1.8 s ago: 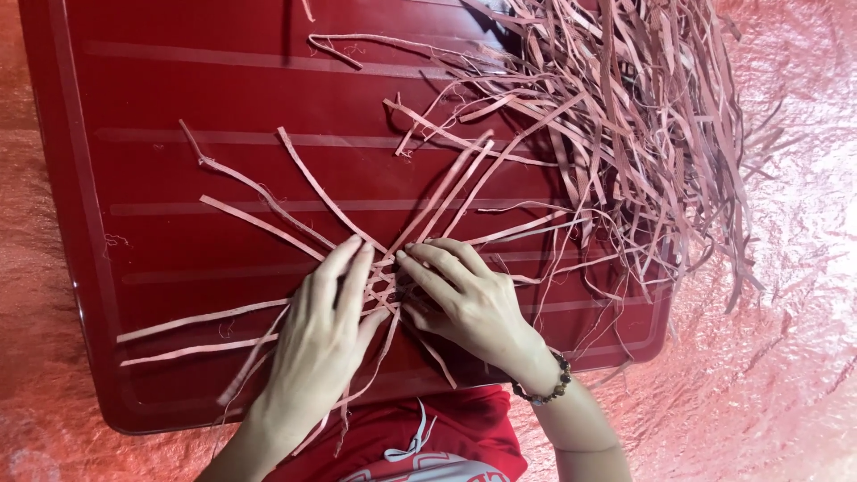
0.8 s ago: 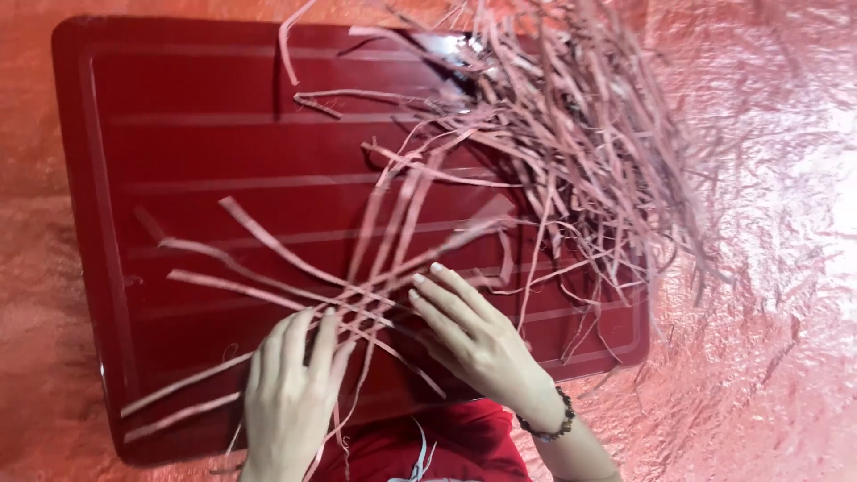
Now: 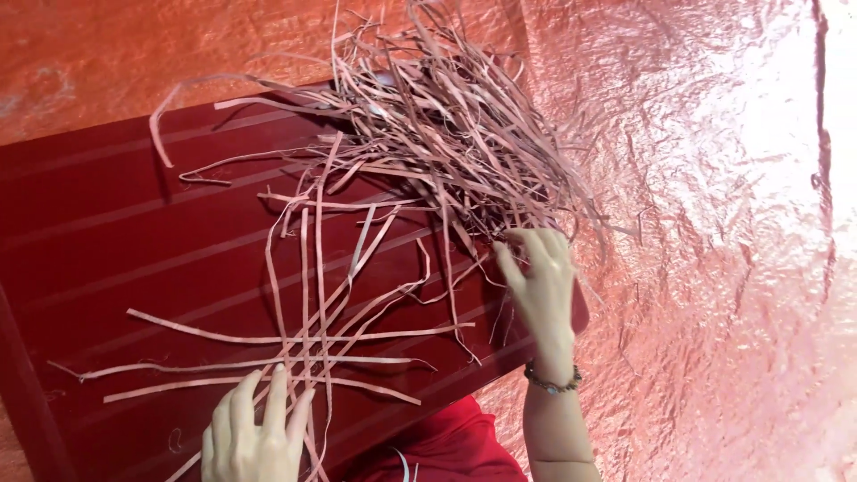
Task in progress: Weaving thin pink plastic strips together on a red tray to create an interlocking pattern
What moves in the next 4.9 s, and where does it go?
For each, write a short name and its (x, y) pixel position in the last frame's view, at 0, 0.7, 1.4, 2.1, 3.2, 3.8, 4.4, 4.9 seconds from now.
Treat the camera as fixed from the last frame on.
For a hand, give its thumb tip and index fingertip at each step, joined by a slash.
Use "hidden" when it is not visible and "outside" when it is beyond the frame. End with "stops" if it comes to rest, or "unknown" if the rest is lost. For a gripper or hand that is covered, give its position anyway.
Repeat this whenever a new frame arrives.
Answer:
pink plastic strip: hidden (525, 225) (514, 246) (525, 261) (343, 387) (334, 371) (267, 420) (276, 403)
left hand: (308, 384)/(278, 370) (313, 396)/(280, 369) (314, 391)/(284, 369) (312, 392)/(282, 370) (262, 442)/(241, 412) (297, 436)/(290, 418) (267, 430)/(262, 442) (284, 424)/(270, 417)
right hand: (497, 248)/(507, 237) (559, 234)/(556, 234) (519, 274)/(526, 256) (597, 275)/(585, 280) (423, 359)/(420, 370) (382, 347)/(371, 315) (279, 443)/(268, 411) (304, 407)/(279, 381)

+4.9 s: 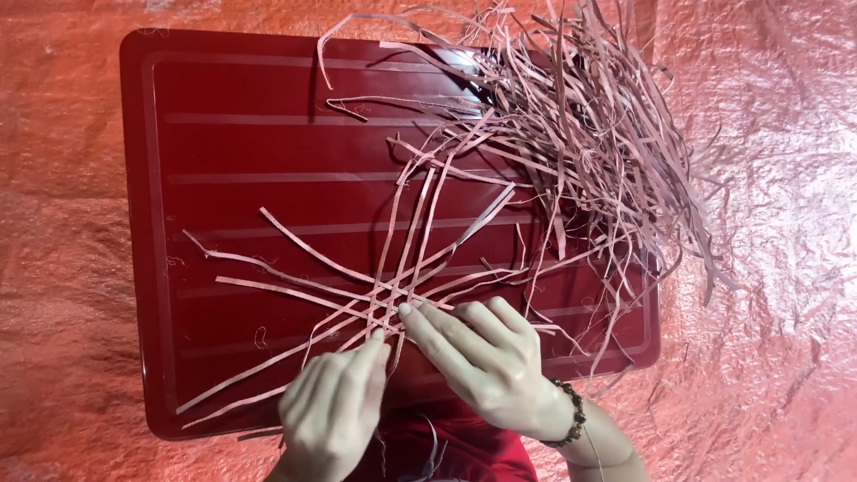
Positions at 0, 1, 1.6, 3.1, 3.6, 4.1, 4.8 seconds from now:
pink plastic strip: (392, 325) (396, 333) (373, 304) (409, 254) (408, 255) (412, 271) (420, 289)
left hand: (388, 348)/(380, 337) (377, 347)/(380, 342) (313, 317)/(308, 326) (394, 262)/(403, 262) (395, 260)/(403, 259) (394, 272)/(399, 275) (408, 294)/(416, 297)
right hand: (423, 337)/(404, 306) (426, 348)/(410, 322) (440, 298)/(427, 287) (429, 265)/(409, 257) (424, 264)/(417, 264) (427, 269)/(425, 267) (427, 291)/(427, 292)

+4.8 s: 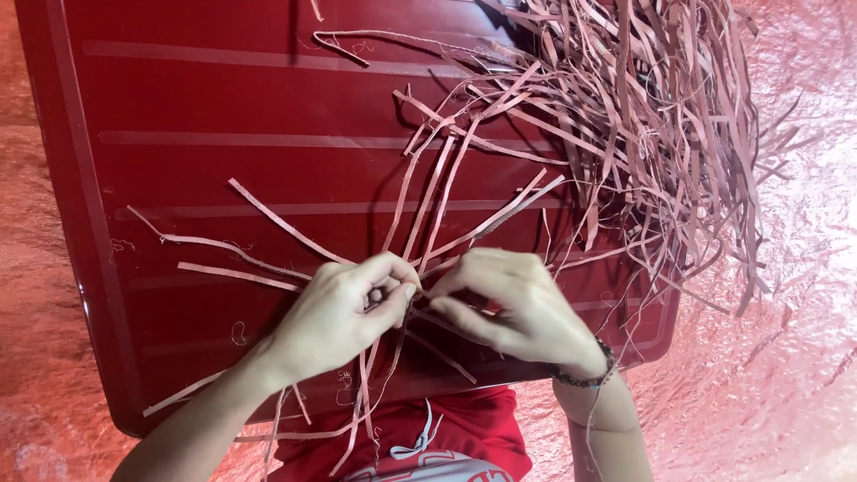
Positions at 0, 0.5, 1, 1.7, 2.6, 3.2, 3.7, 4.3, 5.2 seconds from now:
woven pink strip lattice: (404, 291) (404, 291) (404, 291) (404, 291) (404, 291) (404, 291) (404, 291) (404, 291) (368, 306)
pink plastic strip: (422, 293) (431, 289) (412, 291) (445, 243) (429, 166) (481, 275) (424, 254) (412, 261) (389, 256)
left hand: (406, 293)/(416, 297) (404, 300)/(416, 310) (400, 285)/(412, 299) (389, 276)/(394, 293) (352, 273)/(383, 251) (385, 310)/(394, 307) (329, 265)/(346, 238) (346, 266)/(344, 232) (347, 301)/(325, 271)
right hand: (431, 302)/(431, 302) (446, 288)/(447, 284) (424, 315)/(418, 321) (603, 199)/(738, 186) (545, 219)/(547, 197) (494, 389)/(493, 399) (511, 252)/(500, 238) (466, 273)/(461, 264) (414, 243)/(418, 246)

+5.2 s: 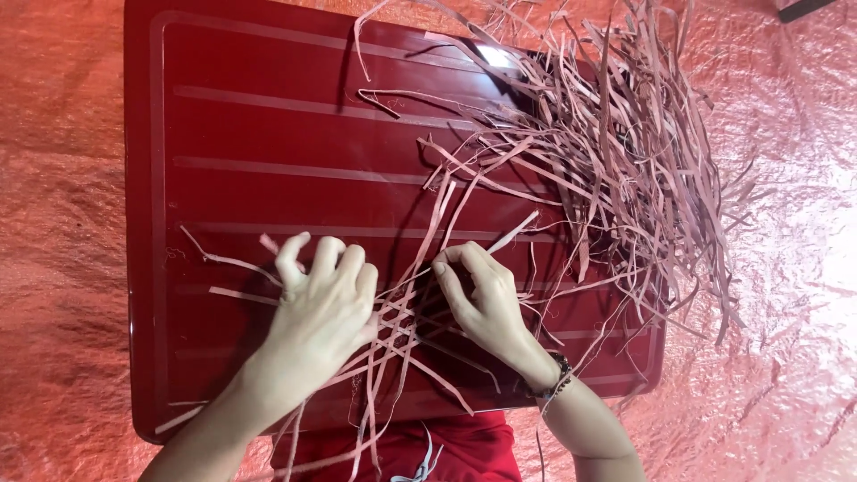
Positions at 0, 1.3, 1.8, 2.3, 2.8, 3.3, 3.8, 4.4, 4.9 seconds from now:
woven pink strip lattice: (394, 321) (393, 320) (390, 320) (385, 325) (402, 325) (407, 323) (402, 319) (430, 331) (407, 326)
pink plastic strip: (415, 277) (393, 291) (392, 290) (386, 293) (395, 294) hidden hidden hidden hidden
thin pink plastic sliver: hidden hidden hidden hidden hidden hidden (634, 306) (508, 373) (526, 342)
left hand: (373, 318)/(356, 289) (362, 324)/(353, 299) (361, 322)/(356, 303) (358, 325)/(349, 306) (396, 361)/(367, 330) (398, 357)/(383, 307) (397, 352)/(373, 304) (383, 381)/(404, 344) (393, 292)/(383, 281)
right hand: (439, 265)/(442, 268) (415, 282)/(418, 275) (415, 281)/(418, 275) (412, 279)/(411, 274) (410, 280)/(407, 276) (510, 281)/(507, 270) (655, 321)/(655, 308) (508, 392)/(508, 373) (548, 344)/(549, 336)

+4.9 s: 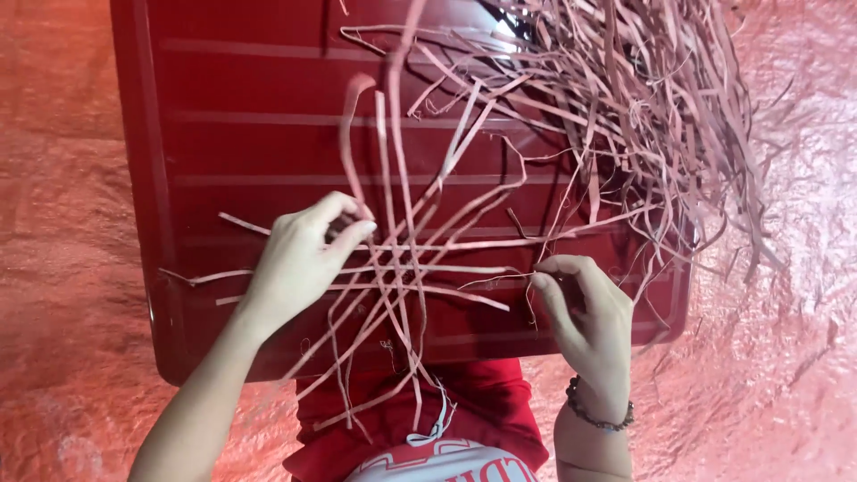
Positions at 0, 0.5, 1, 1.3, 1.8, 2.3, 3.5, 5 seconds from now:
woven pink strip lattice: (392, 265) (288, 195) (370, 207) (373, 211) (369, 202) (367, 210) (372, 217) (360, 236)
thin pink plastic sliver: (516, 277) (520, 250) (527, 248) (442, 300) (445, 317) (454, 309) (483, 316) (574, 246)
left hand: (375, 231)/(366, 221) (163, 172)/(169, 159) (324, 177)/(327, 171) (318, 199)/(279, 155) (375, 271)/(395, 235) (359, 268)/(368, 262) (386, 236)/(402, 254) (327, 208)/(325, 202)
right hand: (538, 277)/(540, 270) (532, 247)/(531, 242) (538, 248)/(537, 245) (445, 303)/(448, 291) (450, 315)/(467, 308) (466, 307)/(464, 285) (487, 328)/(493, 320) (602, 256)/(587, 244)

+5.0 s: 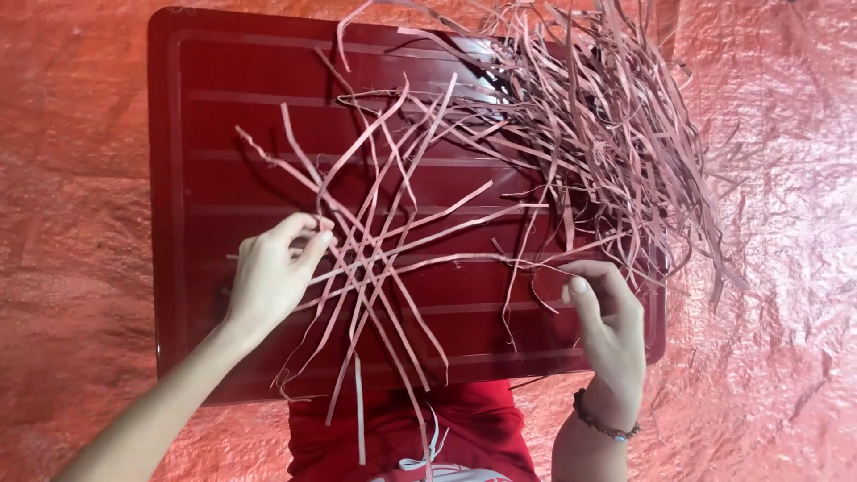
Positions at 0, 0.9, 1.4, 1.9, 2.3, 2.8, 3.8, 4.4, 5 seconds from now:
thin pink plastic sliver: (552, 268) (502, 306) hidden hidden hidden hidden hidden hidden hidden
long pink plastic strip: (518, 261) (518, 261) (518, 261) (524, 249) (596, 257) (465, 220) (468, 298) (419, 301) (371, 284)
left hand: (330, 234)/(328, 229) (423, 340)/(440, 316) (415, 304)/(425, 285) (430, 301)/(446, 285) (461, 303)/(476, 287) (483, 276)/(492, 250) (348, 355)/(380, 336) (283, 350)/(290, 364) (215, 272)/(227, 283)
right hand: (577, 277)/(563, 266) (537, 301)/(531, 299) (603, 241)/(614, 234) (513, 254)/(531, 260) (588, 259)/(591, 271) (468, 311)/(477, 311) (558, 245)/(557, 229) (557, 251)/(553, 239) (503, 265)/(526, 271)

